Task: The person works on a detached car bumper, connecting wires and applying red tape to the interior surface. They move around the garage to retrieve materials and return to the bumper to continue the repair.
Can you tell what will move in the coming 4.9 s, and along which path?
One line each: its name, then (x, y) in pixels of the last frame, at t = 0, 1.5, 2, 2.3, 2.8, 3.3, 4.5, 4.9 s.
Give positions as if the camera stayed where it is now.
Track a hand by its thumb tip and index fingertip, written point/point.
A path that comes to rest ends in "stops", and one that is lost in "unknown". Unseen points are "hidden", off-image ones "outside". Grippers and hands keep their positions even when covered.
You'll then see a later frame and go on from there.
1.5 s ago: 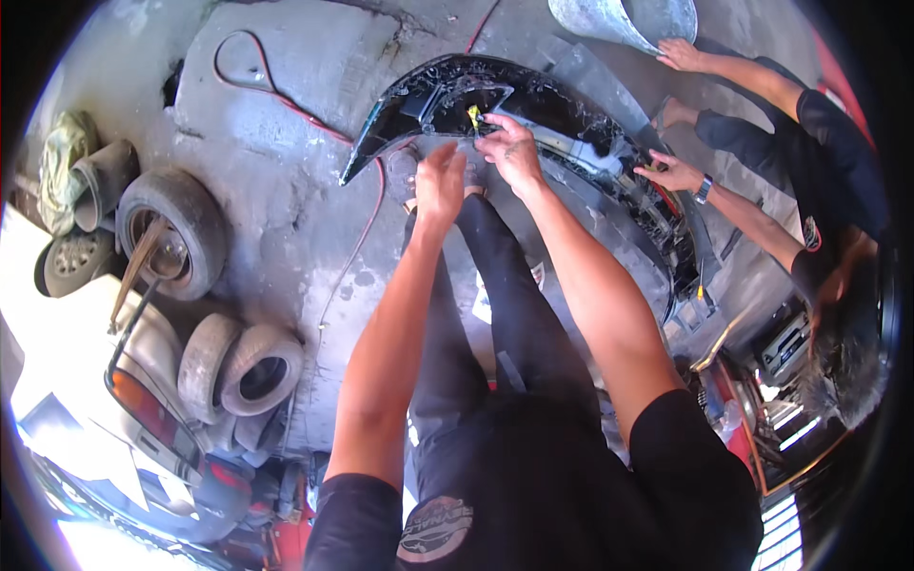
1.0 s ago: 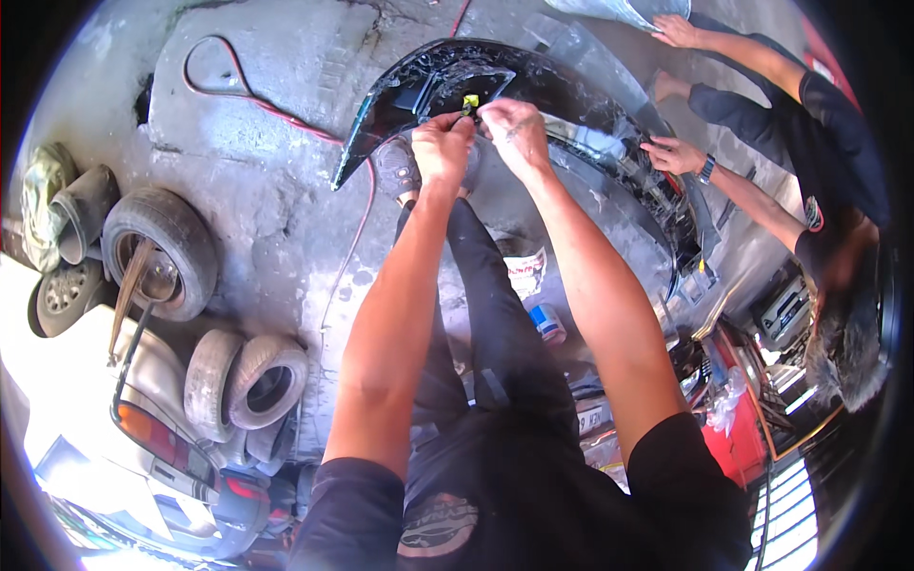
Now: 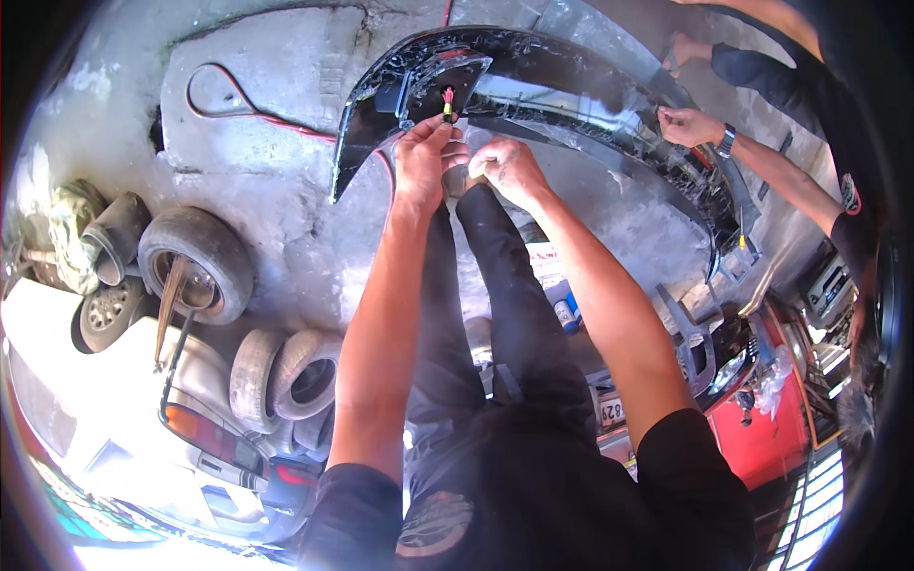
thin red and black wire: (448, 100) (463, 112) (462, 107) (459, 113) (456, 105) (446, 105) (446, 101) (454, 98)
left hand: (444, 124)/(454, 121) (439, 103)/(440, 104) (437, 92)/(437, 101) (444, 92)/(440, 100) (446, 94)/(442, 95) (438, 101)/(442, 100) (448, 121)/(451, 111) (455, 118)/(456, 109)
right hand: (482, 165)/(474, 155) (494, 120)/(484, 109) (484, 119)/(482, 105) (480, 116)/(477, 109) (473, 156)/(468, 156) (479, 119)/(477, 113) (476, 113)/(471, 109) (464, 111)/(462, 110)

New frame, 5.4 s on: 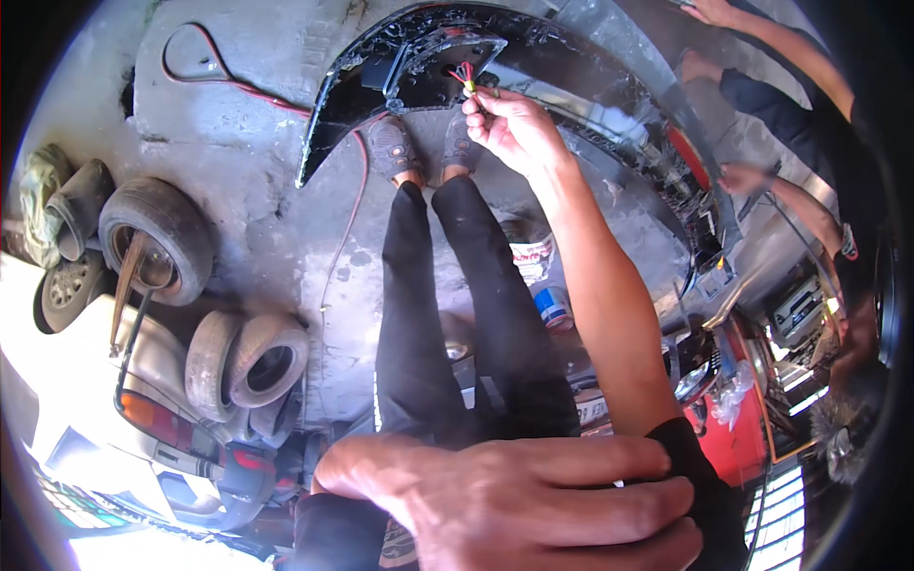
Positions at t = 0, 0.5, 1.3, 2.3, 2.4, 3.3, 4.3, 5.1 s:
left hand: (649, 558)/(661, 533) (452, 113)/(456, 116) (451, 94)/(464, 96) (449, 91)/(462, 92) (451, 91)/(463, 92) (453, 83)/(452, 89) (458, 85)/(456, 71) (461, 96)/(461, 86)
right hand: (483, 94)/(468, 91) (484, 108)/(480, 97) (490, 102)/(484, 95) (485, 96)/(476, 89) (488, 95)/(482, 88) (490, 94)/(480, 85) (498, 84)/(489, 77) (476, 89)/(468, 93)

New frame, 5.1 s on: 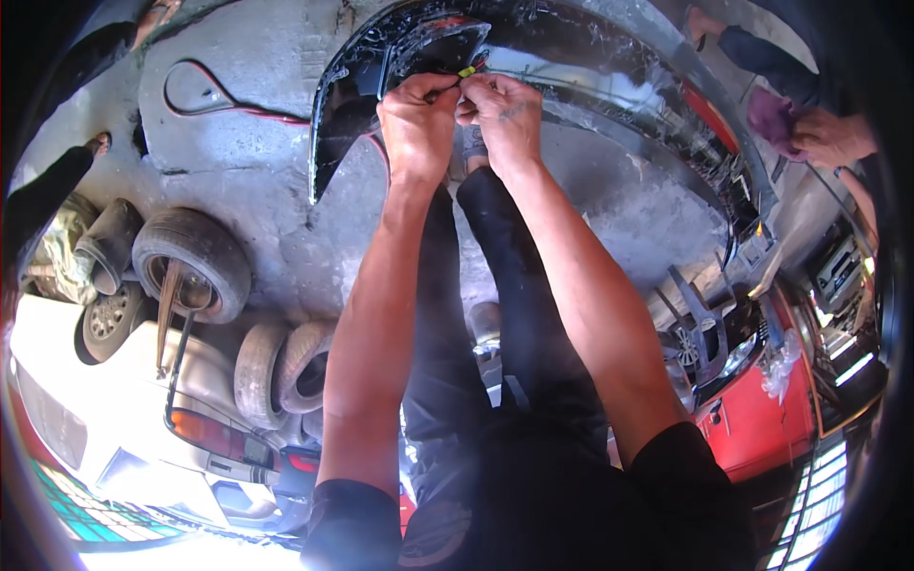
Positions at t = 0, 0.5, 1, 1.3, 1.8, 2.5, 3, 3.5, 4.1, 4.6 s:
thin red and black wire: (460, 79) (457, 77) (466, 76) (464, 77) (467, 57) (464, 68) (478, 88) (468, 70) (455, 119) (468, 102)
yellow masking tape piece: (467, 71) (467, 69) (472, 70) (473, 70) (462, 64) (454, 72) (465, 86) (463, 101) (516, 141) (488, 137)
left hand: (453, 91)/(451, 81) (451, 86)/(448, 78) (454, 88)/(454, 77) (457, 87)/(460, 74) (453, 71)/(460, 67) (438, 70)/(451, 74) (448, 81)/(456, 77) (443, 77)/(448, 71) (454, 137)/(456, 136) (450, 133)/(452, 133)
right hand: (467, 82)/(461, 86) (469, 77)/(470, 83) (478, 82)/(474, 80) (475, 80)/(477, 81) (474, 76)/(467, 75) (471, 68)/(468, 63) (494, 71)/(484, 65) (497, 101)/(492, 94) (508, 115)/(495, 119) (472, 118)/(469, 113)

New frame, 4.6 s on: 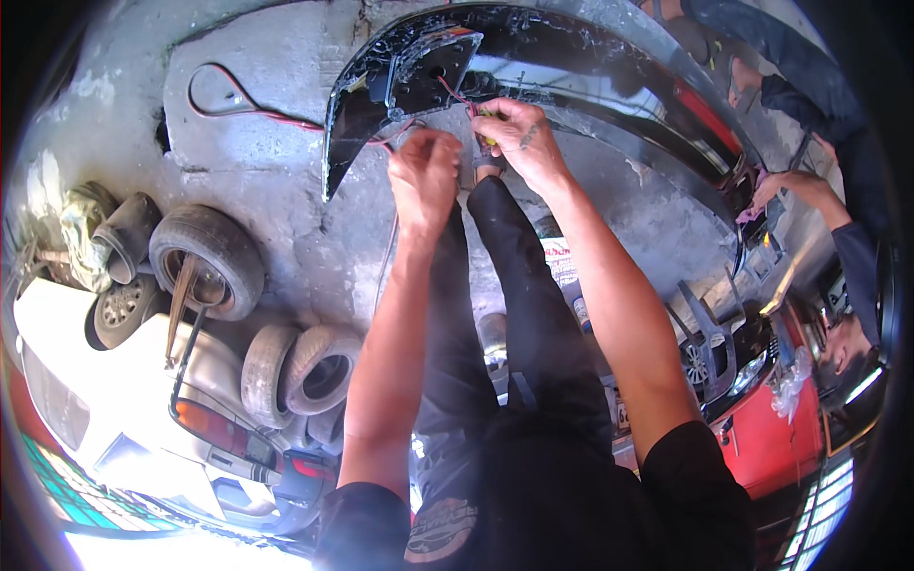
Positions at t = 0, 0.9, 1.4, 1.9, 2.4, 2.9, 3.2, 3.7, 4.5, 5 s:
thin red and black wire: (468, 107) (460, 128) (467, 113) (491, 120) (516, 150) (493, 152) (483, 141) (490, 135) (518, 144) (482, 137)
yellow masking tape piece: (487, 140) (500, 138) (492, 132) (515, 155) (567, 212) (460, 126) (461, 127) (517, 184) (553, 226) (572, 283)
left hand: (451, 135)/(453, 136) (453, 134)/(460, 131) (439, 136)/(446, 130) (457, 88)/(468, 83) (499, 126)/(511, 124) (510, 179)/(512, 184) (444, 92)/(457, 105) (445, 74)/(457, 85) (521, 153)/(540, 161) (498, 157)/(510, 163)
right hand: (472, 122)/(470, 118) (494, 109)/(487, 121) (473, 117)/(468, 119) (527, 142)/(516, 145) (585, 214)/(577, 194) (453, 110)/(466, 125) (459, 112)/(456, 119) (516, 165)/(511, 179) (565, 204)/(554, 220) (578, 263)/(570, 271)

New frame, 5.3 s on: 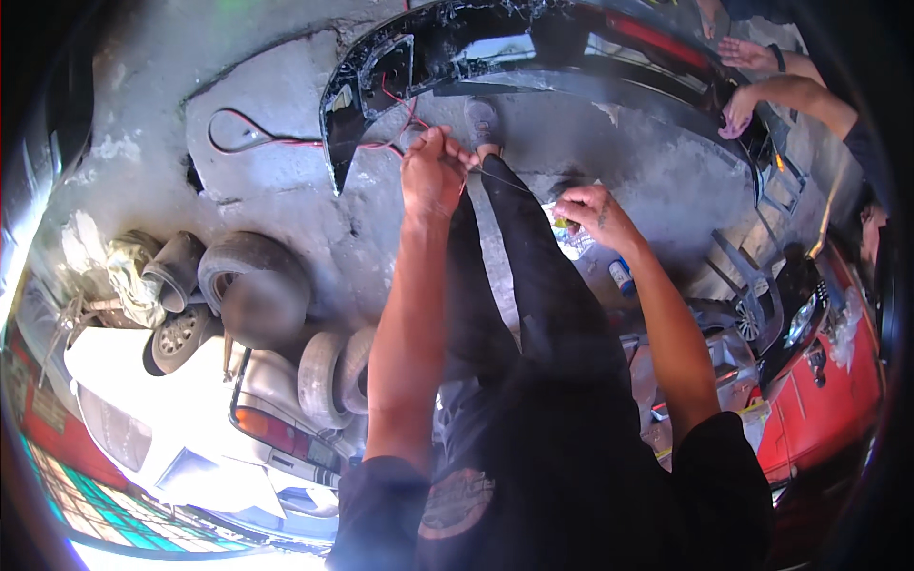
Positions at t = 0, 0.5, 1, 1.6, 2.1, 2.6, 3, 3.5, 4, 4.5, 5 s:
thin red and black wire: (417, 120) (420, 120) (424, 132) (436, 156) (439, 168) (456, 150) (468, 179) (471, 194) (471, 194) hidden hidden
left hand: (439, 132)/(452, 131) (438, 128)/(450, 129) (452, 155)/(467, 166) (475, 224)/(497, 229) (476, 212)/(494, 213) (484, 214)/(502, 219) (484, 208)/(498, 211) (487, 220)/(494, 217) (482, 204)/(487, 213) (488, 201)/(488, 203) (461, 273)/(456, 265)
right hand: (563, 206)/(561, 215) (580, 190)/(576, 192) (427, 125)/(433, 128) (435, 109)/(437, 120) (455, 172)/(456, 190) (463, 163)/(464, 175) (482, 169)/(483, 188) (560, 266)/(552, 265) (530, 340)/(526, 331) (528, 363)/(527, 355) (544, 366)/(539, 360)

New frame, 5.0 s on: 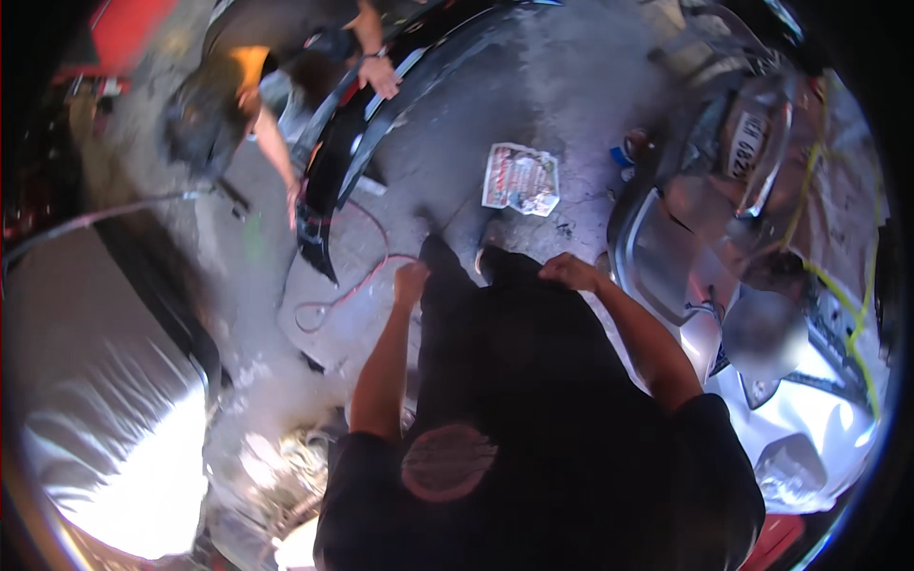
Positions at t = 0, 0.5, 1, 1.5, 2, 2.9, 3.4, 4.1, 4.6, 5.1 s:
left hand: (423, 270)/(421, 269) (420, 237)/(417, 239) (514, 195)/(519, 194) (499, 252)/(506, 240) (419, 323)/(423, 315) (233, 325)/(237, 322) (206, 306)/(208, 305) (131, 203)/(136, 204) (107, 181)/(111, 180) (99, 168)/(102, 167)
right hand: (543, 279)/(542, 280) (580, 185)/(580, 188) (545, 195)/(542, 202) (521, 221)/(522, 223) (434, 259)/(437, 258) (231, 220)/(233, 222) (178, 229)/(180, 229) (157, 162)/(159, 162) (127, 144)/(130, 144) (112, 129)/(113, 130)

